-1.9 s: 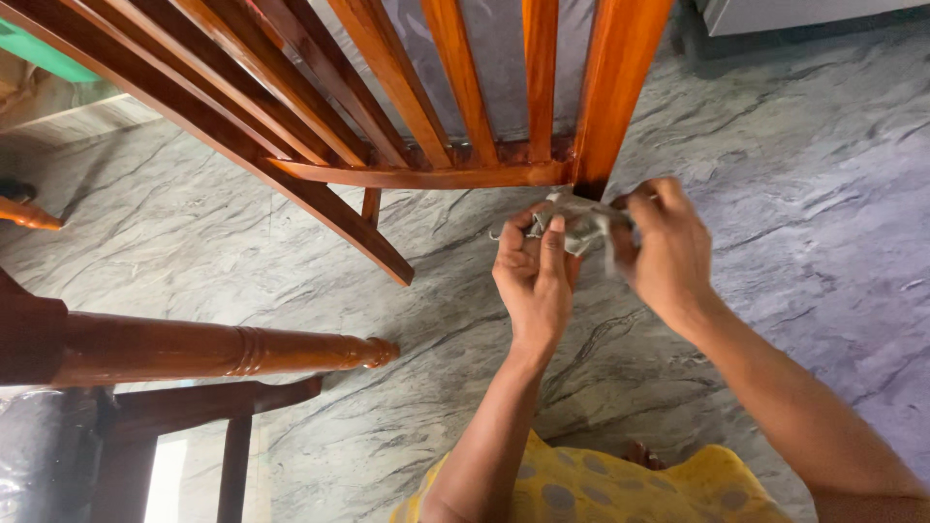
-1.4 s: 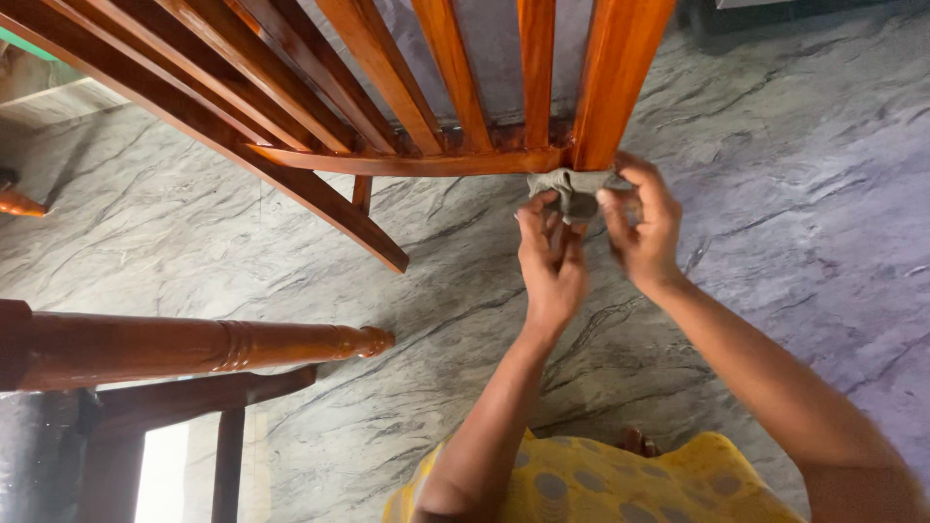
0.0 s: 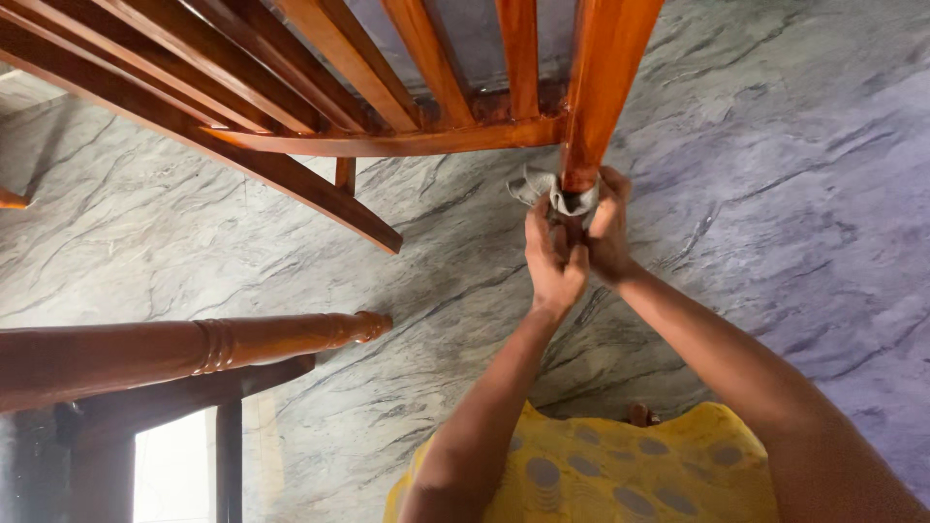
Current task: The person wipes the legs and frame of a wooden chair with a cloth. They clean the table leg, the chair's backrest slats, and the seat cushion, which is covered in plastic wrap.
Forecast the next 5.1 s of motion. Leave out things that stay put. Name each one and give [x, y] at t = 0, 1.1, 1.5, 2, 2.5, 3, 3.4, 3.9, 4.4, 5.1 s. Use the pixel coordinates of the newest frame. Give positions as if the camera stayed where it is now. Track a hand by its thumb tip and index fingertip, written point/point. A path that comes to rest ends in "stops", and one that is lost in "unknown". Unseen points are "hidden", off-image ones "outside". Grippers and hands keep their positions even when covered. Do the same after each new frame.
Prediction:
grey cleaning cloth: [564, 195] [590, 170] [532, 155] [254, 189] [390, 175] outside [535, 111] [346, 90] [390, 175] [315, 155]
left hand: [571, 242]/[546, 188] [581, 251]/[560, 160] [463, 256]/[427, 184] [295, 288]/[255, 249] [424, 282]/[385, 199] [510, 172]/[415, 13] [535, 233]/[484, 135] [367, 153]/[213, 107] [413, 207]/[336, 158] [307, 188]/[248, 146]
right hand: [559, 214]/[575, 186] [582, 174]/[637, 119] [458, 191]/[481, 140] [262, 207]/[203, 189] [417, 211]/[404, 190] outside [533, 129]/[622, 70] [434, 151]/[431, 82] [456, 226]/[437, 189] [381, 210]/[356, 174]

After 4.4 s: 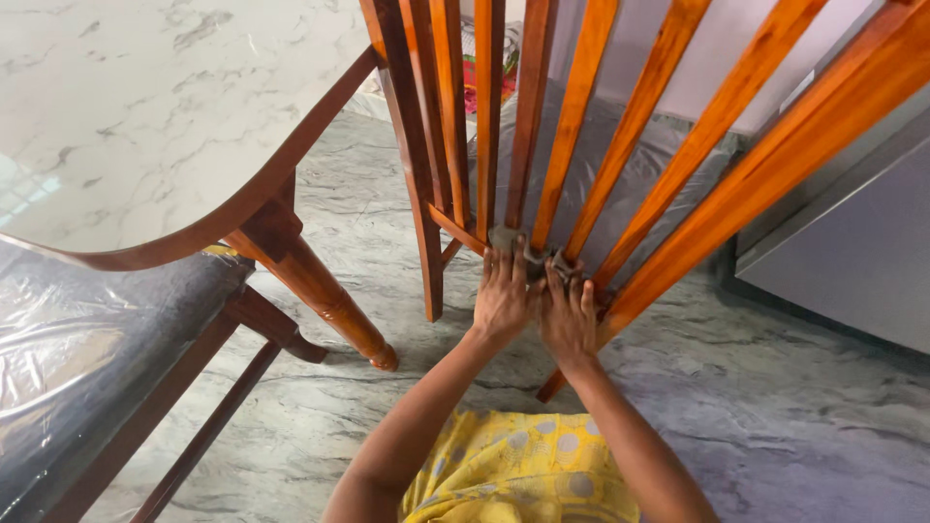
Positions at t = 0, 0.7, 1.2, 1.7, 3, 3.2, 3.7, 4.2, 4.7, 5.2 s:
grey cleaning cloth: [532, 256] [498, 225] [431, 187] [441, 220] [794, 340] [748, 382] hidden hidden hidden [673, 278]
wooden slat-back chair with plastic-covered seat: [574, 196] [574, 196] [574, 196] [574, 196] [658, 281] [683, 288] [731, 274] [692, 246] [673, 235] [683, 231]
left hand: [545, 277]/[516, 234] [492, 240]/[475, 206] [436, 216]/[406, 183] [451, 243]/[423, 216] [581, 350]/[576, 313] [561, 207]/[552, 183] [547, 150]/[527, 146] [492, 162]/[479, 164] [458, 260]/[439, 264] [483, 296]/[457, 293]
right hand: [545, 301]/[546, 275] [507, 270]/[505, 244] [459, 254]/[456, 217] [454, 255]/[450, 232] [803, 329]/[796, 332] [756, 386]/[755, 374] [656, 304]/[707, 313] [659, 306]/[723, 305] [732, 293]/[800, 285] [721, 262]/[721, 254]

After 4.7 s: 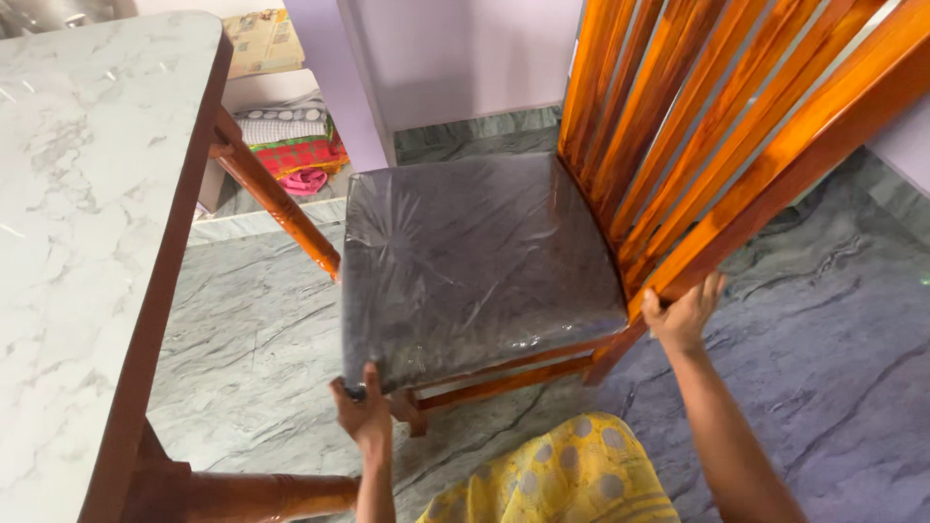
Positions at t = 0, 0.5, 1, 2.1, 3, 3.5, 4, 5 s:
grey cleaning cloth: hidden [594, 317] [579, 325] [555, 267] [393, 216] [534, 160] [583, 244] [434, 197]
left hand: [373, 367]/[354, 376] [417, 401]/[387, 407] [417, 405]/[386, 411] [443, 318]/[386, 297] [442, 320]/[389, 296] [442, 311]/[389, 291] stops
right hand: [643, 288]/[693, 257] [630, 286]/[626, 277] [561, 328]/[574, 296] [517, 285]/[532, 246] [358, 246]/[359, 214] [496, 168]/[519, 144] [559, 264]/[572, 223] [397, 220]/[408, 185]

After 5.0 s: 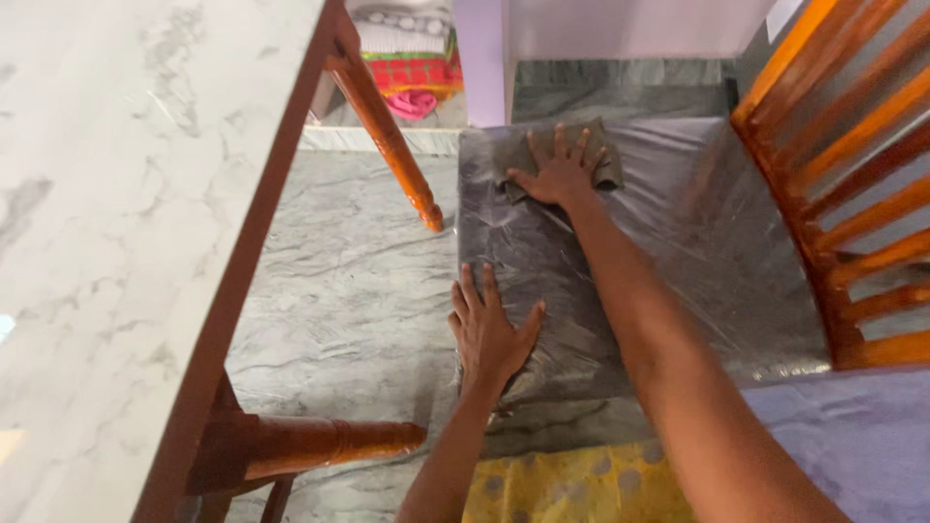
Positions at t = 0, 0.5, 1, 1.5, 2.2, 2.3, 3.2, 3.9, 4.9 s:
grey cleaning cloth: [559, 161] [621, 236] [717, 333] [519, 277] [629, 396] [536, 395] [527, 408] [607, 391] [529, 404]
left hand: [539, 306]/[484, 266] [536, 304]/[480, 264] [534, 299]/[475, 261] [475, 285]/[446, 264] [511, 280]/[476, 258] [507, 278]/[474, 257] [518, 277]/[484, 260] stops
right hand: [509, 180]/[531, 138] [580, 260]/[588, 213] [653, 365]/[668, 301] [485, 314]/[491, 253] [576, 410]/[631, 385] [511, 419]/[496, 414] [512, 422]/[537, 388] [594, 415]/[590, 383] [515, 414]/[556, 388]

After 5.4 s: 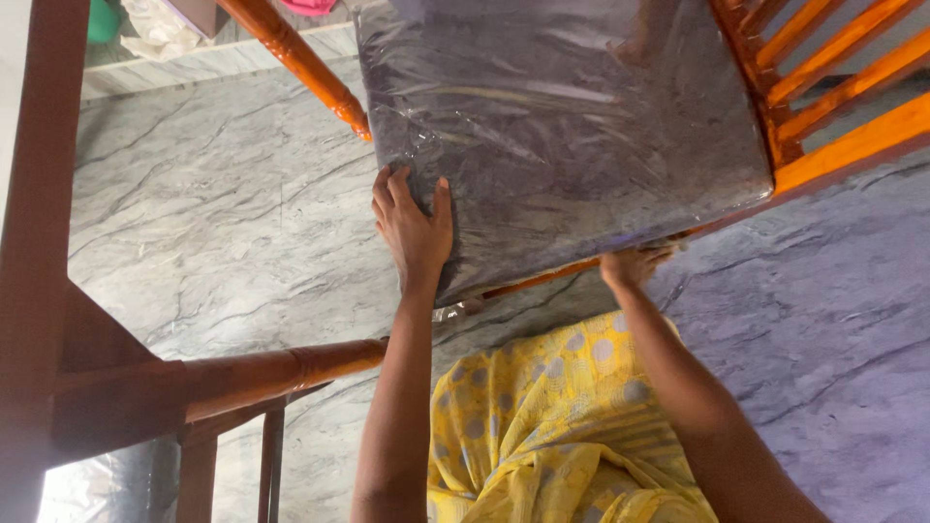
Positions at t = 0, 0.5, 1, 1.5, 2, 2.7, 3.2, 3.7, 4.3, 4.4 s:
grey cleaning cloth: [661, 248] [485, 329] [475, 316] [554, 279] [700, 260] [482, 239] [519, 163] [584, 194] [482, 71] [493, 55]
left hand: [444, 183]/[407, 166] [438, 194]/[398, 178] [435, 193]/[397, 177] [438, 193]/[399, 177] [433, 192]/[394, 175] [433, 202]/[398, 184] [431, 200]/[394, 183] [426, 198]/[389, 179] [480, 64]/[440, 51] [483, 45]/[444, 30]
right hand: [610, 236]/[651, 227] [491, 342]/[497, 304] [466, 341]/[444, 321] [513, 289]/[494, 274] [760, 258]/[727, 221] [510, 202]/[511, 160] [562, 141]/[558, 130] [547, 236]/[541, 190] [480, 96]/[463, 63] [490, 86]/[470, 46]

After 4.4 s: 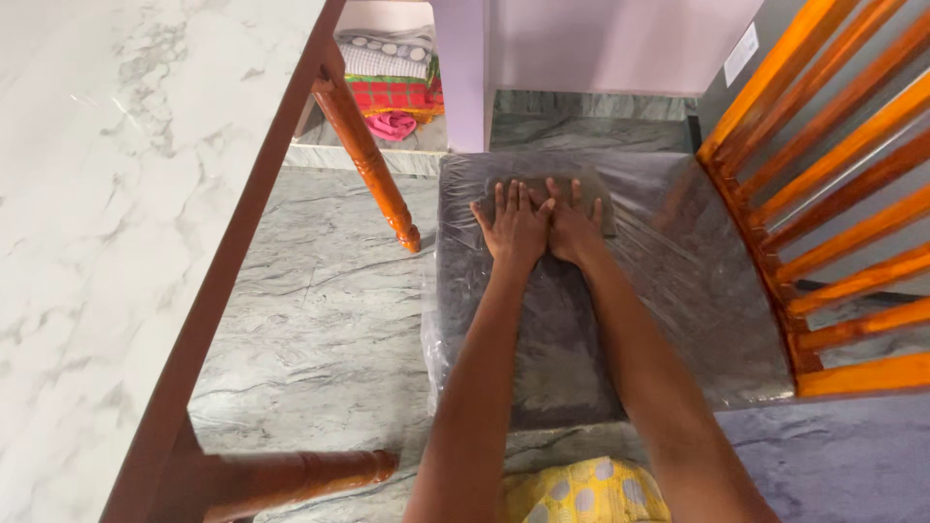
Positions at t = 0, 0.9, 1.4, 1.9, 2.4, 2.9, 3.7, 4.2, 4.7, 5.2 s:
grey cleaning cloth: [552, 208] [554, 172] [548, 128] [533, 101] [529, 91] [545, 176] [519, 114] [599, 98] [666, 227] [519, 265]
left hand: [547, 201]/[516, 181] [556, 174]/[529, 160] [542, 116]/[521, 104] [533, 98]/[511, 89] [519, 103]/[508, 82] [537, 188]/[523, 157] [526, 251]/[518, 229] [524, 247]/[516, 226] [523, 243]/[514, 221] [498, 240]/[497, 218]
right hand: [544, 229]/[533, 195] [542, 203]/[550, 163] [529, 156]/[540, 122] [523, 128]/[529, 94] [528, 109]/[537, 84] [544, 187]/[548, 158] [518, 121]/[527, 95] [602, 102]/[610, 75] [670, 235]/[681, 202] [506, 289]/[505, 253]

